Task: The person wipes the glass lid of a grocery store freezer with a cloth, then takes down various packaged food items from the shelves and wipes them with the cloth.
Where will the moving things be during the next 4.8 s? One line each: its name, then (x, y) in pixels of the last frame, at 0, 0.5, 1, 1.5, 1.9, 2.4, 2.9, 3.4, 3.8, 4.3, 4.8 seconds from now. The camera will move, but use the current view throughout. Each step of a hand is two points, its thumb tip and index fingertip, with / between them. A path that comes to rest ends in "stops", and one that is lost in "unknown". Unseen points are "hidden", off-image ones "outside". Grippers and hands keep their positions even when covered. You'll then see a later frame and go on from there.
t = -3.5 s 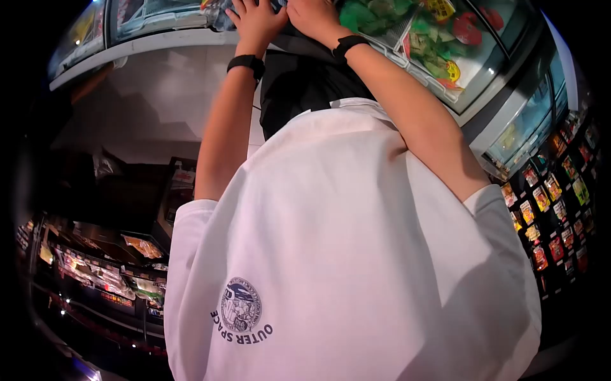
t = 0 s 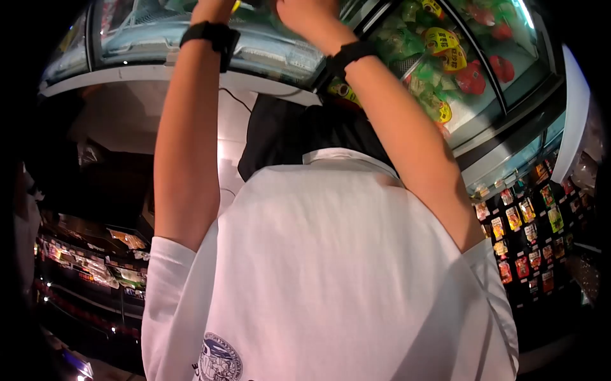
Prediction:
blue-gray cleaning cloth: hidden (359, 52) (410, 89) (411, 78) (405, 85) (418, 59) (406, 53) (395, 76) (394, 78) (399, 122) (391, 137)
left hand: outside (329, 74)/(336, 40) (369, 96)/(394, 79) (371, 79)/(393, 57) (381, 83)/(389, 56) (412, 38)/(413, 16) (406, 39)/(410, 17) (362, 90)/(379, 68) (355, 91)/(374, 65) (361, 127)/(376, 113) (350, 151)/(372, 142)
right hand: outside (385, 91)/(384, 69) (417, 119)/(424, 103) (431, 97)/(433, 81) (421, 107)/(429, 90) (439, 53)/(455, 40) (416, 60)/(428, 46) (407, 107)/(415, 91) (387, 123)/(399, 108) (388, 157)/(394, 150) (371, 147)/(381, 141)

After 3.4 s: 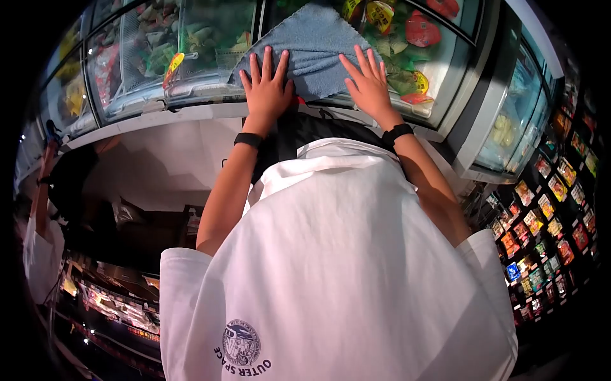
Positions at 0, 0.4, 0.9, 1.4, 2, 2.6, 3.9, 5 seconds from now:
blue-gray cleaning cloth: (311, 53) (312, 55) (340, 94) (356, 120) (429, 143) (481, 183) (510, 182) (508, 182)
left hand: (291, 81)/(288, 52) (290, 86)/(287, 54) (309, 117)/(319, 97) (319, 150)/(339, 133) (394, 164)/(413, 154) (460, 187)/(478, 183) (504, 184)/(513, 185) (498, 189)/(509, 186)
right hand: (346, 78)/(339, 57) (331, 101)/(334, 81) (346, 134)/(351, 125) (342, 139)/(353, 131) (412, 154)/(415, 142) (470, 189)/(470, 182) (506, 183)/(508, 179) (506, 185)/(502, 176)

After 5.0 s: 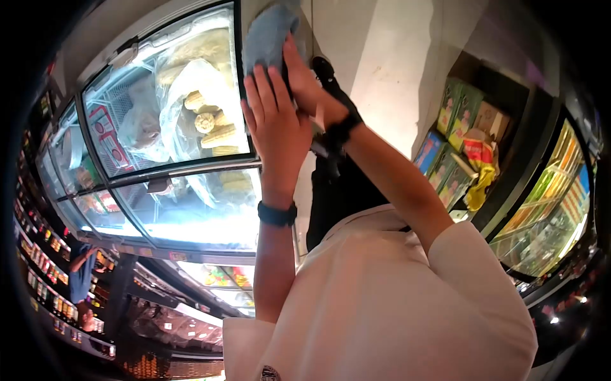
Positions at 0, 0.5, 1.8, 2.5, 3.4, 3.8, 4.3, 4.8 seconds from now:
blue-gray cleaning cloth: (270, 40) (248, 162) (257, 287) (264, 284) (278, 297) stops
left hand: (306, 105)/(271, 69) (298, 204)/(264, 198) (280, 295)/(275, 294) (292, 282)/(286, 278) (282, 300)/(281, 299) (286, 304)/(284, 304) (277, 300)/(275, 299) (273, 301)/(266, 301)
right hand: (285, 44)/(281, 30) (264, 208)/(250, 197) (278, 291)/(264, 288) (276, 287)/(269, 283) (284, 298)/(283, 297) (287, 301)/(283, 300) (280, 300)/(279, 297) (278, 302)/(276, 300)

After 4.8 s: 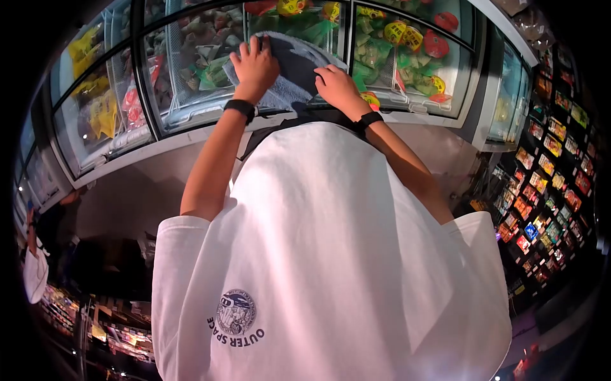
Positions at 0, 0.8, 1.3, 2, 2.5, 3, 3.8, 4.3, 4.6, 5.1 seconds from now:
blue-gray cleaning cloth: (291, 70) (274, 66) (281, 68) (264, 56) (245, 49) (284, 54) (244, 31) (286, 43) (289, 61) (298, 77)
left hand: (268, 57)/(266, 36) (248, 61)/(234, 45) (272, 92)/(267, 67) (256, 64)/(244, 40) (232, 48)/(220, 30) (283, 94)/(279, 60) (227, 56)/(222, 38) (248, 55)/(243, 45) (256, 66)/(254, 47) (275, 94)/(273, 67)
right hand: (318, 77)/(316, 72) (295, 65)/(294, 58) (322, 75)/(319, 70) (286, 63)/(276, 43) (273, 54)/(262, 35) (293, 81)/(293, 59) (256, 68)/(252, 46) (309, 65)/(305, 45) (309, 99)/(305, 79) (314, 109)/(317, 87)

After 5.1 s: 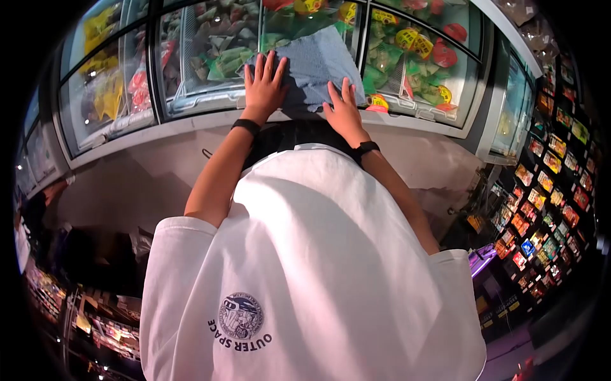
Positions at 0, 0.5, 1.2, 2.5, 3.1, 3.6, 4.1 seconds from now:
blue-gray cleaning cloth: (310, 70) (239, 70) (196, 83) (119, 86) (115, 61) (94, 88) (103, 100)
left hand: (286, 86)/(286, 58) (228, 94)/(207, 74) (188, 113)/(170, 99) (118, 100)/(105, 83) (110, 65)/(101, 51) (96, 101)/(85, 92) (102, 119)/(90, 102)
right hand: (324, 105)/(328, 83) (258, 103)/(254, 87) (214, 113)/(218, 96) (134, 90)/(135, 84) (132, 59)/(137, 46) (105, 95)/(106, 94) (125, 110)/(125, 111)

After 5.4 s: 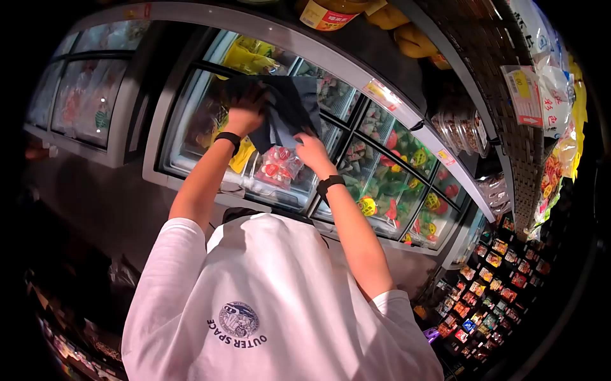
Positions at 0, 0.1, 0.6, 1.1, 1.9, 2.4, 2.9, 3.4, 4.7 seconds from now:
blue-gray cleaning cloth: (277, 109) (267, 105) (263, 145) (253, 121) (284, 150) (296, 166) (295, 165) (349, 185) (419, 244)
left hand: (263, 112)/(267, 93) (254, 110)/(258, 89) (254, 163)/(246, 137) (246, 134)/(243, 111) (273, 172)/(276, 146) (287, 173)/(291, 154) (288, 175)/(288, 171) (356, 233)/(362, 230) (466, 194)/(486, 189)
right hand: (299, 145)/(296, 138) (287, 143)/(283, 134) (291, 164)/(294, 146) (263, 150)/(262, 136) (294, 167)/(295, 157) (312, 192)/(308, 176) (298, 194)/(294, 180) (339, 202)/(341, 197) (425, 255)/(427, 243)

